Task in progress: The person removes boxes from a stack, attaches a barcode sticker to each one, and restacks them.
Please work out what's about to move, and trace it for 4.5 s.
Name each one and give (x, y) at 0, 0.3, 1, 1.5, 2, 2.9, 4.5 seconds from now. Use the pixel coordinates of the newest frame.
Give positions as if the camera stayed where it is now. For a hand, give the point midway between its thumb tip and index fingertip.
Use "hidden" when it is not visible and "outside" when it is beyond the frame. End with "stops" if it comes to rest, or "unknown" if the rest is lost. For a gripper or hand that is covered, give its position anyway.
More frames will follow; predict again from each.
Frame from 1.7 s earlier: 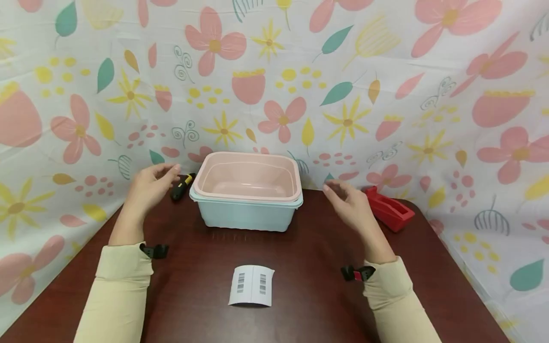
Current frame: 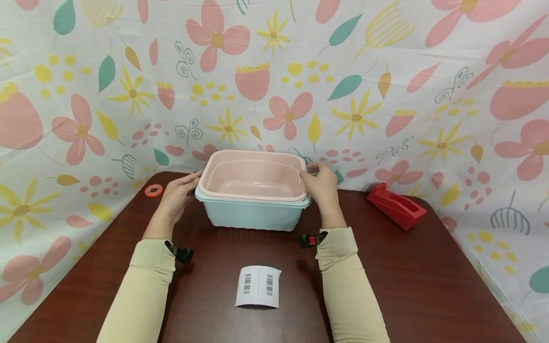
pink plastic tub: (254, 176) (254, 177) (254, 177) (255, 174) (252, 168) (283, 126) (369, 197)
right hand: (313, 170) (317, 172) (318, 174) (310, 172) (309, 170) (350, 147) (430, 212)

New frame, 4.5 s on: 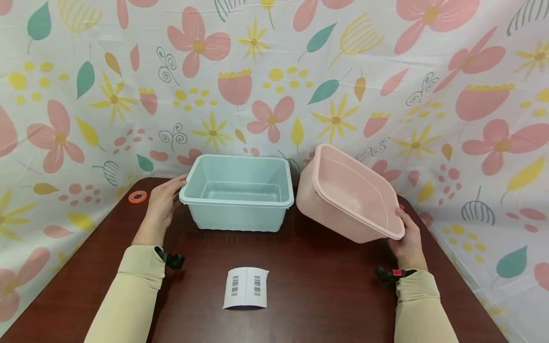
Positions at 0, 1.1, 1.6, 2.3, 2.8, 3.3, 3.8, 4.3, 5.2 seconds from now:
pink plastic tub: (349, 195) (347, 208) stops
left hand: (195, 178) (196, 177) (196, 178) (196, 178) (196, 177) (185, 171) (185, 166) (252, 255) (260, 271)

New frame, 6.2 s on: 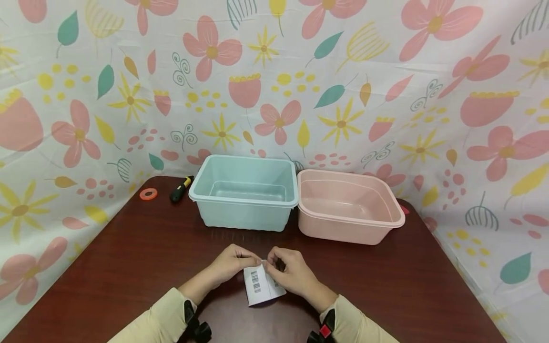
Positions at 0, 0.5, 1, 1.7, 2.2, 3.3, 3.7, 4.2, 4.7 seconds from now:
white barcode label sheet: (262, 283) (262, 276) (262, 273) (263, 272) (264, 268) (265, 262) (266, 260) (266, 257) (266, 255)
white barcode sticker: (274, 281) (271, 275) (269, 268) (271, 266) (272, 259) (275, 252) (278, 250) (281, 245) (284, 243)
left hand: (270, 263) (273, 258) (274, 256) (273, 255) (271, 253) (269, 249) (269, 248) stops
right hand: (276, 265) (277, 261) (281, 260) (282, 258) (286, 254) (293, 248) (296, 247) (300, 242) (303, 240)

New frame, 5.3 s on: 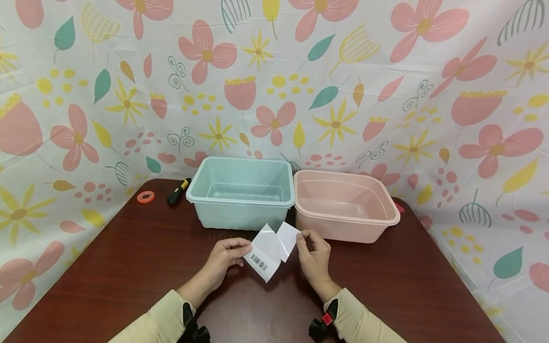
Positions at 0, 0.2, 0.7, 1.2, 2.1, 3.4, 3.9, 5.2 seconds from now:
white barcode label sheet: (264, 254) (264, 253) (264, 257) (268, 272) (258, 292) stops
white barcode sticker: (287, 239) (289, 238) (293, 239) (296, 243) (285, 243) (267, 253) (265, 251) (240, 227)
left hand: (262, 247) (262, 248) (263, 251) (265, 262) (277, 270) (263, 251) (262, 249) (238, 223)
right hand: (307, 236) (311, 235) (314, 233) (315, 232) (301, 234) (286, 242) (285, 243) (263, 226)

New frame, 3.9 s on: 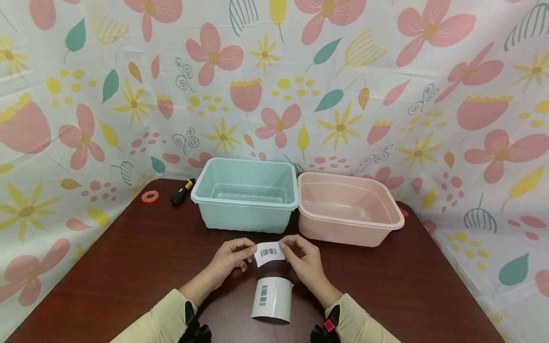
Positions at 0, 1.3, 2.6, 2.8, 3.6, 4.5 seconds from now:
white barcode sticker: (269, 252) (244, 228) (243, 220) stops
left hand: (266, 251) (242, 224) (241, 219) (242, 217) (242, 215) (238, 216)
right hand: (289, 245) (267, 227) (264, 220) stops

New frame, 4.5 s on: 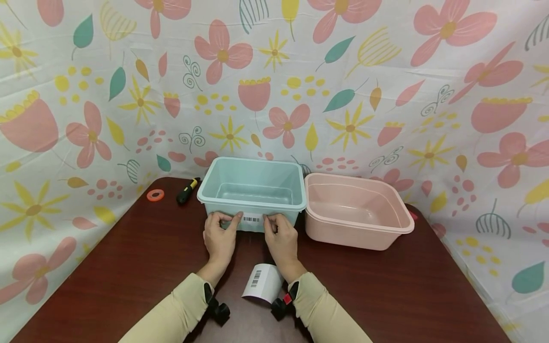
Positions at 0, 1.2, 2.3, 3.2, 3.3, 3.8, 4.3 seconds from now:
white barcode label sheet: (263, 283) (263, 283) (263, 283) (287, 281) (293, 283) (312, 285) (314, 274)
left hand: (245, 218) (243, 220) (277, 245) (294, 265) (299, 267) (306, 262) (302, 255)
right hand: (275, 220) (276, 223) (275, 246) (314, 266) (314, 266) (312, 270) (315, 265)

